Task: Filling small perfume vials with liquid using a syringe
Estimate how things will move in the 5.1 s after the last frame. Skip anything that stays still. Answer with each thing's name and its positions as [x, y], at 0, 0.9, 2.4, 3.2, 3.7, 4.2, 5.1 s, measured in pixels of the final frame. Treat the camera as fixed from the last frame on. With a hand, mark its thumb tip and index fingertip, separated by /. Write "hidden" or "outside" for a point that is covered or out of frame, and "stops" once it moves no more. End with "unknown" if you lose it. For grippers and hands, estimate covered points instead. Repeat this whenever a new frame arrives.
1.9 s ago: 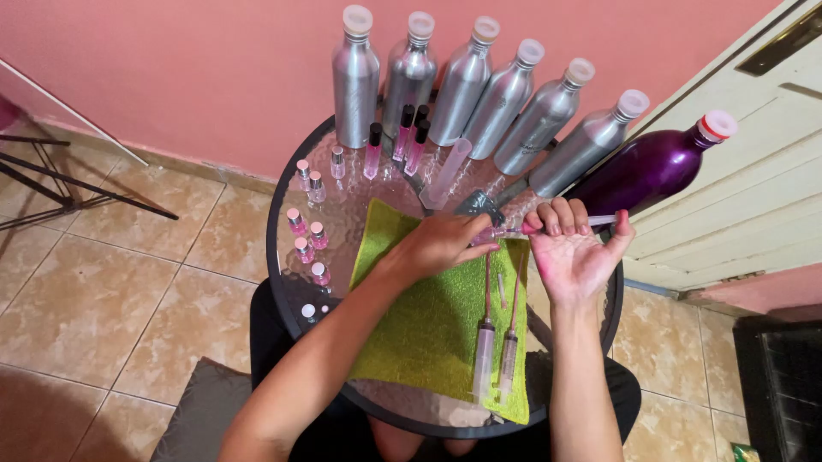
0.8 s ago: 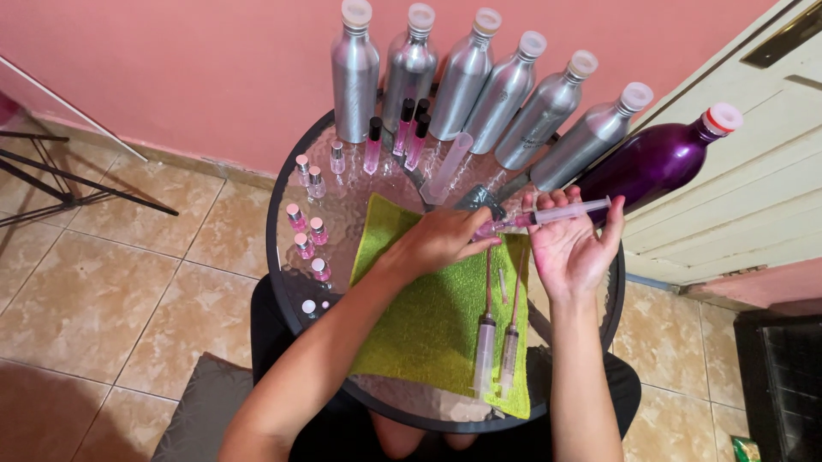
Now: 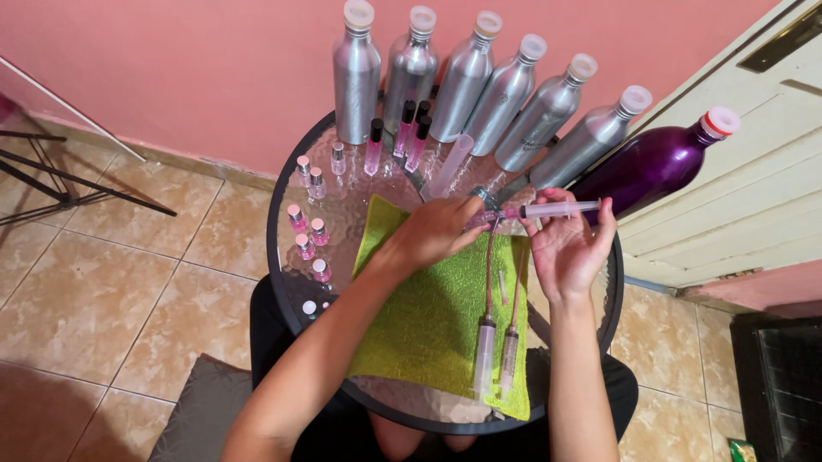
right hand: [617, 204]/[551, 192] [578, 203]/[543, 190] [613, 200]/[555, 198] [620, 202]/[562, 201] [622, 204]/[569, 209] [591, 197]/[557, 183] [616, 201]/[562, 207]

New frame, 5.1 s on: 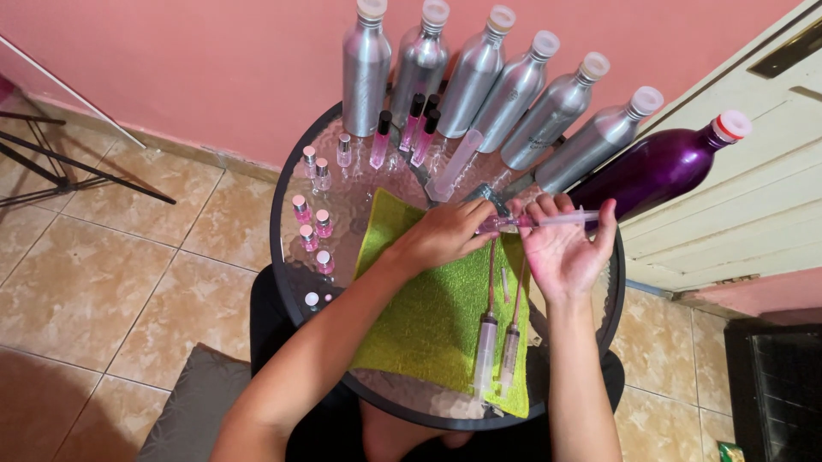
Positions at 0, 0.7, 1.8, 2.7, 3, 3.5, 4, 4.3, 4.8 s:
clear plastic syringe with short tip: [556, 219] [562, 222] [563, 206] [558, 201] stops
right hand: [624, 205]/[569, 209] [635, 211]/[578, 230] [631, 191]/[578, 222] [619, 190]/[577, 212] stops

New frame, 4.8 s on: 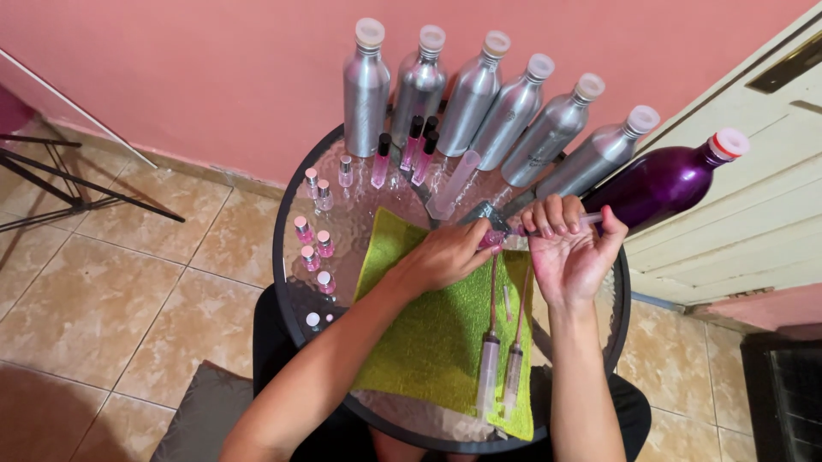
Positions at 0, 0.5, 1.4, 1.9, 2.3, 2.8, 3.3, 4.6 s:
small uncapped glass vial: [491, 239] [492, 239] [492, 240] [492, 242] [492, 241] [495, 245] [498, 252] [511, 268]
left hand: [494, 253]/[487, 239] [495, 255]/[487, 240] [494, 253]/[490, 240] [496, 256]/[492, 242] [497, 254]/[494, 237] [500, 260]/[498, 242] [504, 267]/[501, 251] [518, 280]/[512, 265]
right hand: [613, 209]/[580, 231] [616, 208]/[583, 232] [608, 210]/[582, 232] [606, 210]/[580, 232] [601, 209]/[578, 232] [597, 206]/[571, 197] [585, 210]/[570, 198] [593, 212]/[573, 206]

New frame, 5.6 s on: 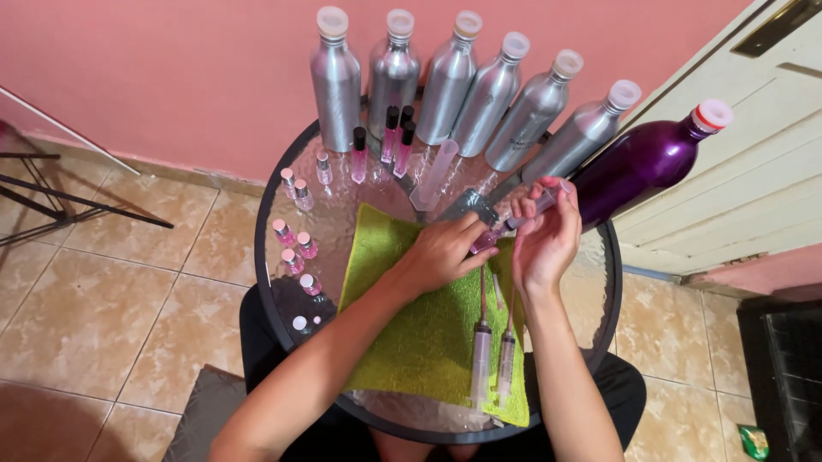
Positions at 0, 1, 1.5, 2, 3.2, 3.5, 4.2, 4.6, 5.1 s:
clear plastic syringe with short tip: [536, 207] [539, 221] [543, 220] [544, 216] [548, 221] [550, 223] [549, 224] [552, 222] [544, 220]
small uncapped glass vial: [485, 240] [494, 257] [496, 256] [492, 248] [498, 257] [498, 259] [496, 260] [497, 259] [489, 248]
left hand: [494, 255]/[483, 239] [501, 275]/[495, 248] [502, 273]/[498, 244] [499, 263]/[496, 239] [503, 271]/[499, 247] [505, 272]/[502, 248] [502, 270]/[499, 250] [504, 272]/[499, 251] [495, 261]/[492, 238]
right hand: [565, 193]/[549, 180] [574, 194]/[557, 186] [580, 193]/[563, 182] [585, 193]/[567, 175] [585, 194]/[564, 182] [591, 195]/[568, 182] [591, 195]/[569, 183] [595, 196]/[573, 181] [593, 203]/[575, 177]

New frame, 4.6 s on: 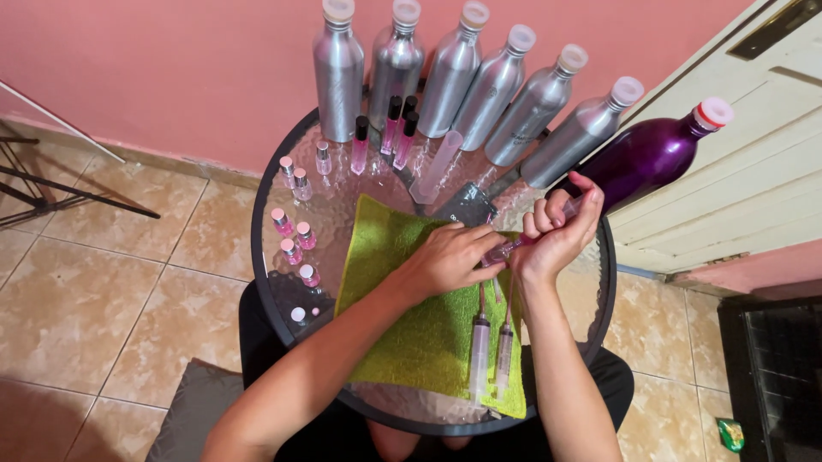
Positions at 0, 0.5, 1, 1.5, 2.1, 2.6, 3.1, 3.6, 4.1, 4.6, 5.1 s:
clear plastic syringe with short tip: [554, 218] [546, 216] [546, 210] [551, 219] [558, 221] [560, 223] [560, 223] [563, 224] [552, 200] stops
small uncapped glass vial: [497, 254] [489, 244] [486, 243] [491, 253] [495, 256] [497, 259] [495, 258] [495, 259] [480, 237] [476, 234] [478, 241]
left hand: [503, 268]/[499, 247] [494, 256]/[491, 234] [493, 256]/[485, 233] [499, 267]/[495, 241] [503, 269]/[499, 249] [504, 271]/[500, 248] [505, 268]/[500, 249] [502, 270]/[502, 250] [484, 249]/[480, 231] stops
right hand: [597, 193]/[575, 178] [595, 199]/[578, 174] [589, 189]/[573, 173] [595, 194]/[576, 178] [603, 194]/[584, 180] [609, 195]/[589, 178] [612, 196]/[593, 175] [615, 200]/[597, 176] [596, 187]/[581, 161] [594, 192]/[576, 173] [595, 187]/[578, 176]

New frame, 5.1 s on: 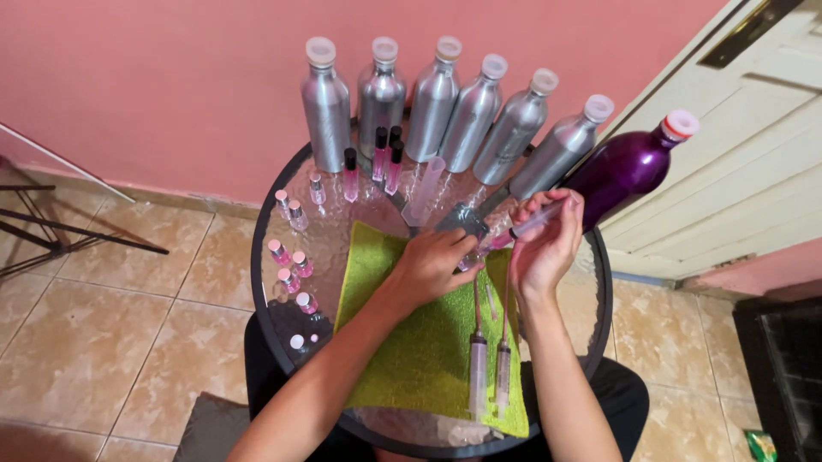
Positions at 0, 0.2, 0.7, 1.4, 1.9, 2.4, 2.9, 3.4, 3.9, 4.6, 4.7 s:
clear plastic syringe with short tip: [533, 221] [533, 222] [547, 229] [549, 233] [551, 235] [553, 234] [551, 234] [550, 235] [541, 227] [529, 204] [530, 202]
small uncapped glass vial: [470, 259] [469, 256] [487, 271] [489, 274] [488, 274] [488, 275] [488, 274] [486, 276] [472, 261] [458, 239] [458, 238]
left hand: [478, 268]/[471, 250] [477, 265]/[469, 248] [494, 283]/[493, 260] [496, 286]/[498, 261] [495, 285]/[499, 259] [494, 285]/[497, 260] [495, 286]/[494, 262] [495, 286]/[495, 264] [478, 271]/[473, 251] [472, 247]/[459, 235] [472, 246]/[457, 233]
right hand: [574, 201]/[557, 192] [576, 199]/[559, 192] [588, 204]/[569, 196] [596, 205]/[574, 196] [599, 207]/[578, 198] [601, 209]/[580, 200] [598, 207]/[577, 198] [598, 206]/[577, 196] [594, 207]/[574, 187] [550, 198]/[535, 170] [551, 196]/[526, 172]

